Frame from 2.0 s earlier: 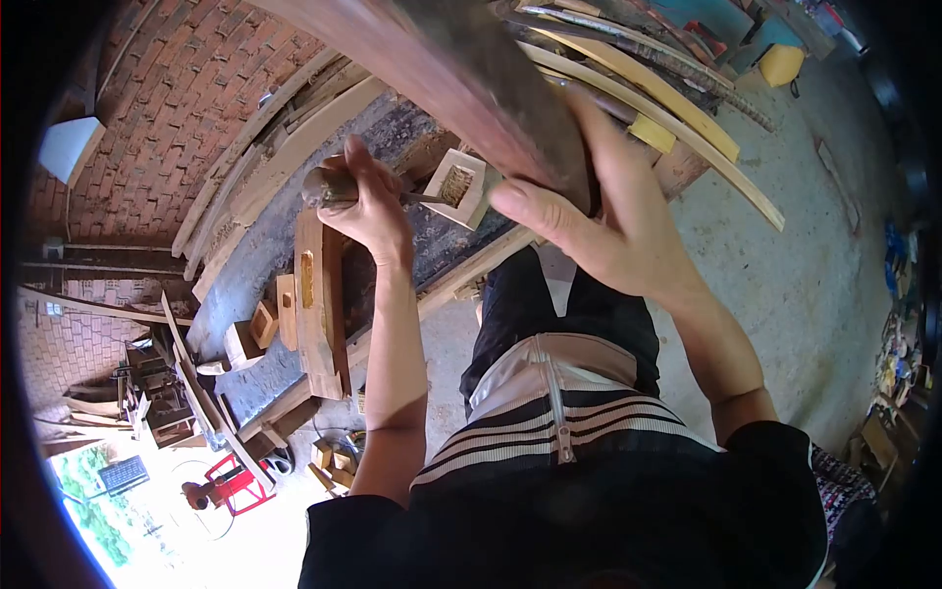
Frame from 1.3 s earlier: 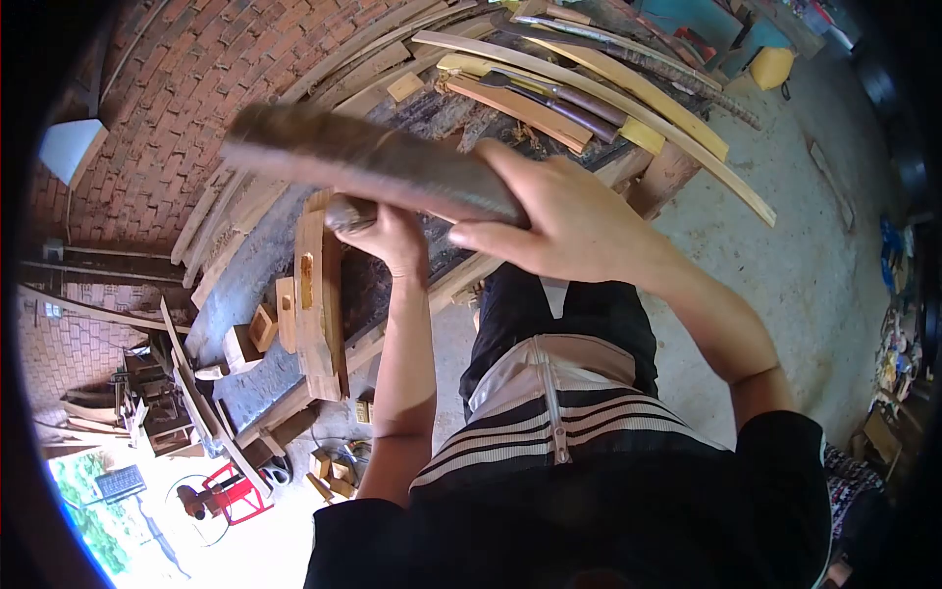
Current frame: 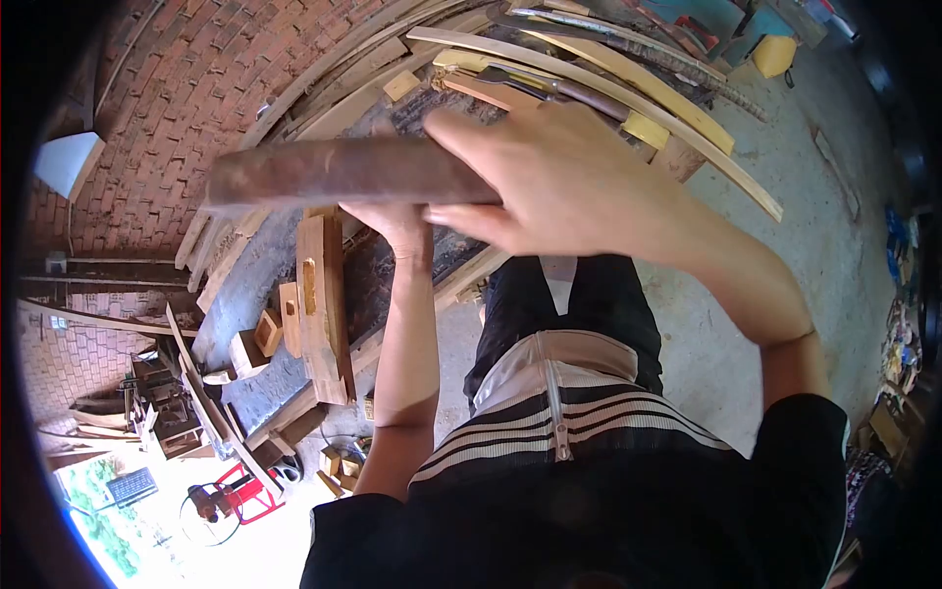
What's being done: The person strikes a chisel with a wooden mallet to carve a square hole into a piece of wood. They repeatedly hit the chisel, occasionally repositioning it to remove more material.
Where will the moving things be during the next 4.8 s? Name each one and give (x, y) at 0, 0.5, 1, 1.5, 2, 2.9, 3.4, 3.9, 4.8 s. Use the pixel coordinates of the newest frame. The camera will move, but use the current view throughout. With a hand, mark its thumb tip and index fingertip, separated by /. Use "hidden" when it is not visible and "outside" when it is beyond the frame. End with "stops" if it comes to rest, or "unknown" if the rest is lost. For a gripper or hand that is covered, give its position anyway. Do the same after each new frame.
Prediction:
dark wooden club mallet: (390, 171) (402, 160) (504, 111) (448, 48) (378, 102) (406, 186) (509, 133) (372, 122) (535, 151)
wooden-handled chisel: (352, 199) (349, 202) (340, 197) (355, 169) (374, 179) (351, 193) (339, 201) (371, 214) (347, 218)
left hand: (403, 138)/(396, 142) (353, 160)/(353, 158) (310, 149)/(334, 183) (349, 118)/(363, 154) (403, 145)/(391, 139) (376, 145)/(373, 155) (298, 156)/(321, 195) (402, 165)/(381, 176) (310, 178)/(335, 208)
right hand: (447, 205)/(457, 145) (453, 226)/(472, 164) (539, 191)/(548, 139) (440, 137)/(447, 32) (433, 193)/(458, 129) (474, 239)/(487, 176) (546, 211)/(557, 147) (443, 230)/(460, 127) (567, 229)/(578, 207)

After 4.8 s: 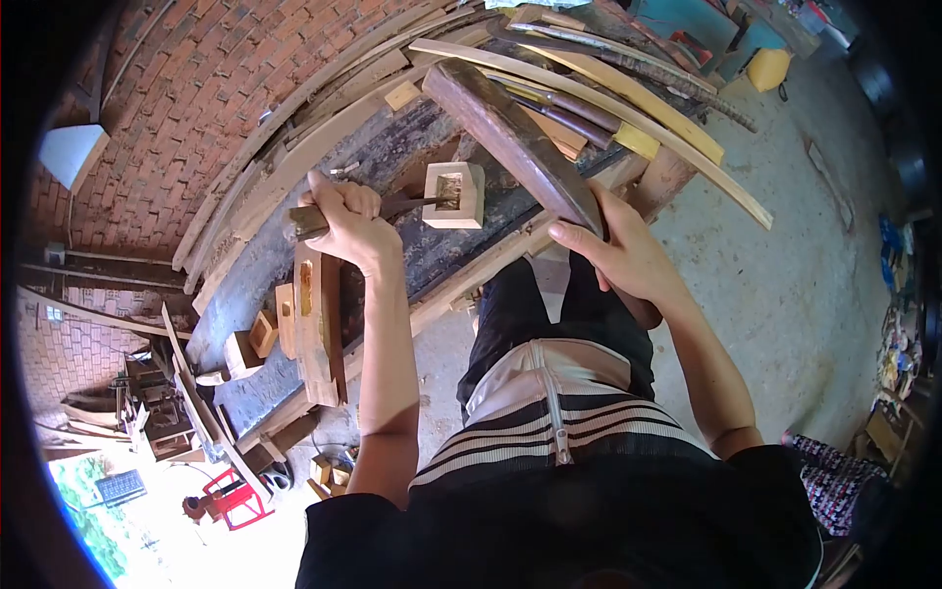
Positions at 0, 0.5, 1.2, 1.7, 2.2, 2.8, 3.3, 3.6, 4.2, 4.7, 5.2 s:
dark wooden club mallet: (527, 155) (475, 118) (413, 218) (599, 172) (607, 165) (639, 174) (632, 162) (681, 124) (757, 104) (584, 135) (628, 151)
wooden-handled chisel: (347, 215) (374, 217) (357, 242) (533, 214) (458, 141) (544, 169) (541, 144) (539, 145) (525, 147) (521, 165) (459, 128)
small wood block with square hole: (453, 194) (453, 194) (453, 194) (453, 194) (428, 206) (421, 212) stops
left hand: (315, 174)/(337, 205) (359, 173)/(373, 199) (376, 191)/(372, 192) (563, 209)/(562, 188) (490, 115)/(461, 113) (593, 163)/(583, 142) (583, 132)/(576, 111) (579, 134)/(571, 113) (557, 135)/(548, 122) (560, 152)/(555, 132) (500, 104)/(490, 96)
right hand: (555, 226)/(567, 209) (508, 217)/(521, 149) (478, 277)/(495, 220) (598, 228)/(606, 210) (606, 221)/(619, 217) (632, 227)/(641, 220) (625, 215)/(636, 212) (658, 188)/(660, 183) (675, 203)/(663, 165) (607, 228)/(615, 187) (626, 224)/(632, 211)

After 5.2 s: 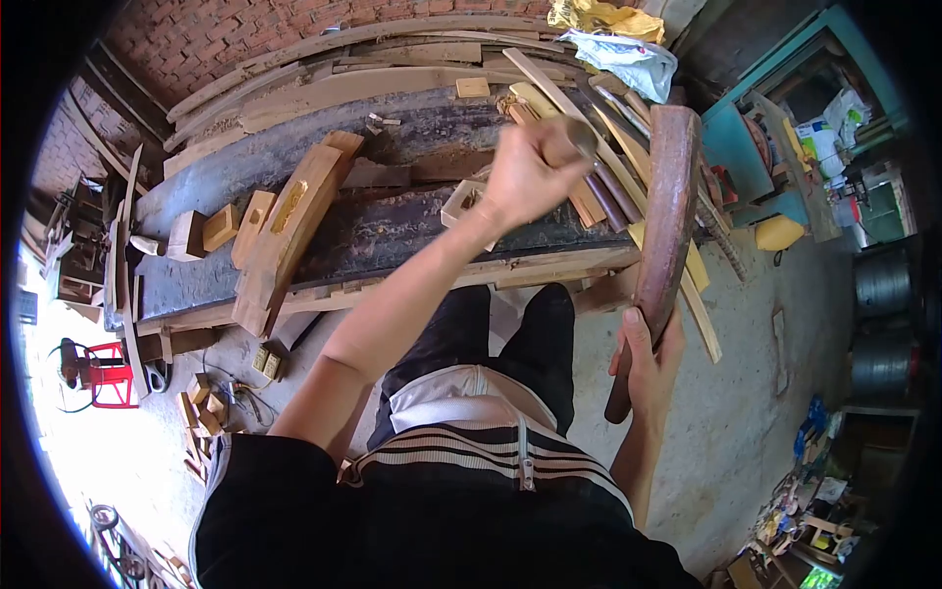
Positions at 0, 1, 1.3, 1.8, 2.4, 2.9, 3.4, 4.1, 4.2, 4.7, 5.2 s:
dark wooden club mallet: (664, 250) (704, 232) (709, 223) (658, 205) (659, 231) (700, 236) (725, 252) (663, 249) (663, 251) (662, 251) (663, 240)
wooden-handled chisel: (545, 153) (577, 208) (580, 212) (564, 191) (507, 119) (565, 206) (569, 224) (540, 139) (559, 165) (581, 214) (578, 210)
left hand: (591, 156)/(585, 144) (606, 217)/(608, 201) (610, 225)/(616, 203) (598, 198)/(596, 181) (552, 115)/(539, 127) (598, 212)/(600, 195) (609, 241)/(608, 221) (584, 140)/(573, 135) (598, 172)/(593, 162) (613, 222)/(617, 201) (608, 217)/(610, 195)
right hand: (636, 305)/(638, 297) (664, 289)/(663, 277) (646, 287)/(662, 265) (635, 287)/(649, 268) (628, 292)/(632, 282) (657, 298)/(658, 284) (660, 309)/(660, 286) (631, 309)/(638, 303) (630, 309)/(636, 303) (630, 304)/(633, 298) (631, 294)/(634, 287)

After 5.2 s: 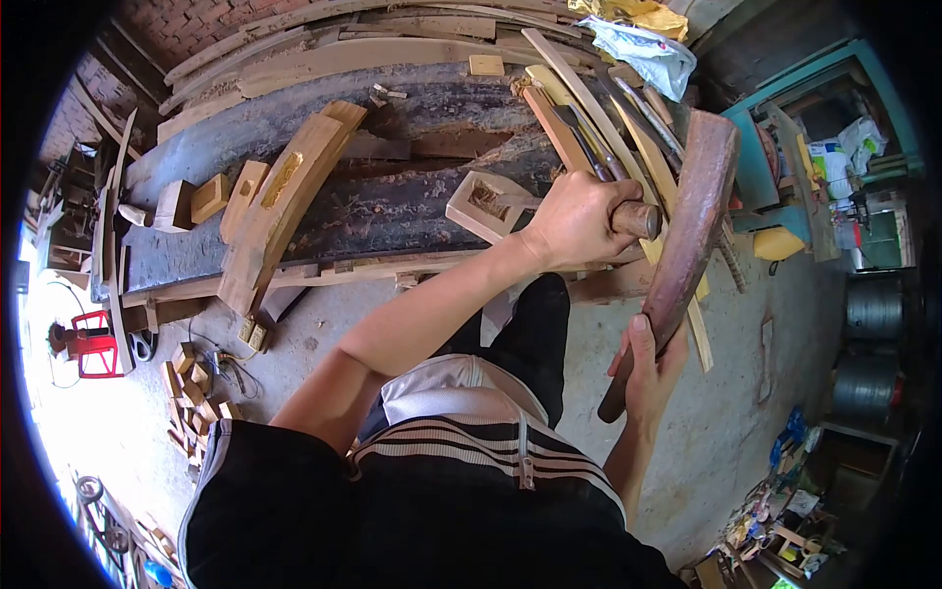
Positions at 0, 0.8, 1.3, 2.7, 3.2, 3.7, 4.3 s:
dark wooden club mallet: (681, 258) (723, 234) (657, 230) (675, 258) (675, 258) (783, 271) (668, 231)
wooden-handled chisel: (595, 214) (584, 213) (578, 212) (586, 221) (586, 220) (583, 218) (573, 207)
left hand: (626, 225)/(631, 202) (623, 229)/(625, 205) (608, 222)/(610, 205) (624, 237)/(629, 211) (624, 241)/(628, 215) (618, 235)/(626, 211) (605, 221)/(609, 200)
right hand: (643, 312)/(644, 301) (641, 298)/(656, 275) (621, 308)/(638, 286) (633, 316)/(640, 301) (632, 317)/(640, 302) (691, 315)/(694, 287) (636, 318)/(653, 289)

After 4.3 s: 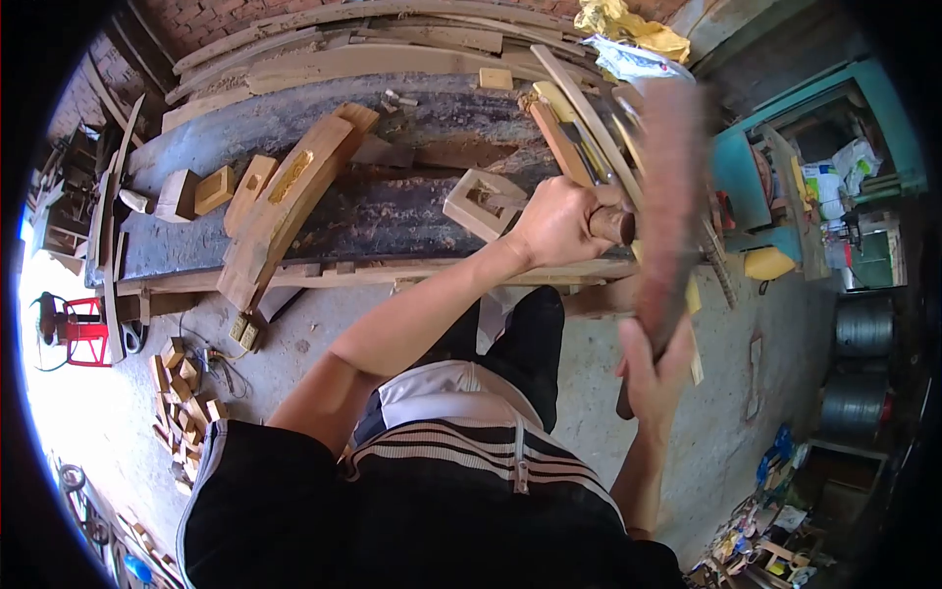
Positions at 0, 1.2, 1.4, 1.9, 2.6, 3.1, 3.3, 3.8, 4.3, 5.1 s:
dark wooden club mallet: (668, 243) (674, 278) (671, 275) (677, 266) (673, 267) (674, 267) (669, 267) (688, 252) (698, 232) (761, 311)
wooden-handled chisel: (580, 218) (593, 250) (591, 241) (592, 238) (591, 235) (591, 233) (588, 228) (586, 214) (578, 193) (586, 234)
left hand: (609, 233)/(614, 213) (623, 267)/(633, 242) (622, 263)/(631, 237) (623, 253)/(630, 230) (625, 247)/(627, 228) (623, 249)/(629, 225) (620, 242)/(625, 219) (616, 222)/(617, 202) (617, 200)/(609, 184) (619, 255)/(622, 234)
right hand: (638, 322)/(653, 297) (633, 331)/(641, 320) (630, 329)/(638, 319) (639, 320)/(643, 315) (629, 324)/(638, 313) (628, 325)/(636, 314) (626, 326)/(636, 314) (651, 315)/(655, 302) (648, 308)/(655, 287) (651, 340)/(661, 314)

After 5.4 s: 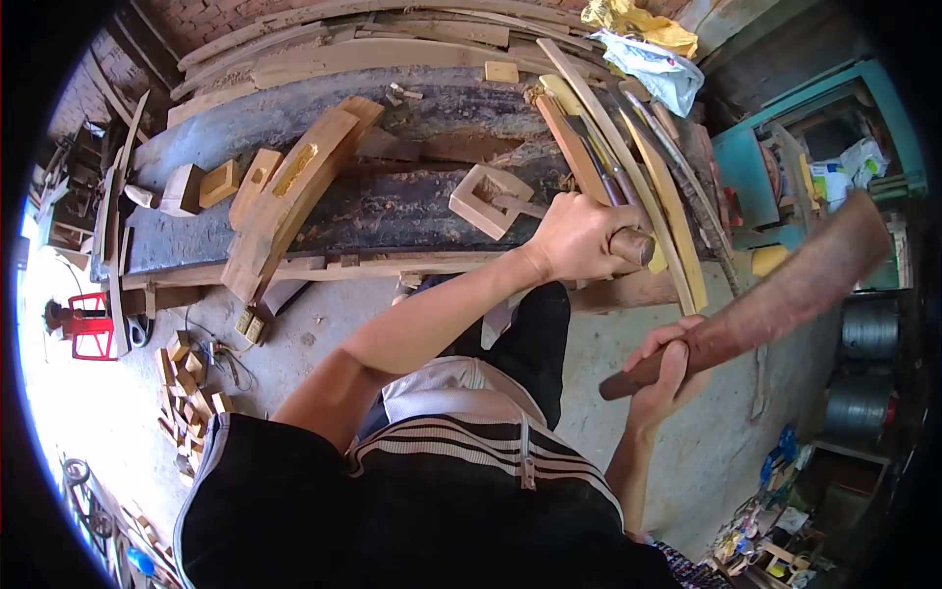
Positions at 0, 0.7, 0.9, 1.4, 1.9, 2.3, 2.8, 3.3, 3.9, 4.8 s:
dark wooden club mallet: (758, 312) (680, 272) (683, 274) (779, 321) (660, 249) (663, 254) (688, 278) (689, 269) (658, 223) (681, 244)
wooden-handled chisel: (589, 231) (568, 152) (593, 210) (592, 221) (587, 225) (584, 219) (572, 166) (595, 218) (590, 208) (540, 115)
left hand: (621, 256)/(624, 233) (613, 157)/(604, 146) (627, 216)/(622, 205) (621, 240)/(631, 219) (626, 237)/(617, 223) (616, 227)/(614, 215) (619, 165)/(600, 166) (625, 230)/(631, 212) (619, 223)/(625, 204) (584, 119)/(570, 130)
right hand: (650, 334)/(657, 318) (637, 323)/(640, 315) (640, 322)/(640, 315) (705, 332)/(700, 310) (639, 331)/(645, 315) (632, 323)/(641, 306) (649, 325)/(650, 318) (642, 321)/(649, 305) (636, 306)/(648, 291) (626, 317)/(650, 291)

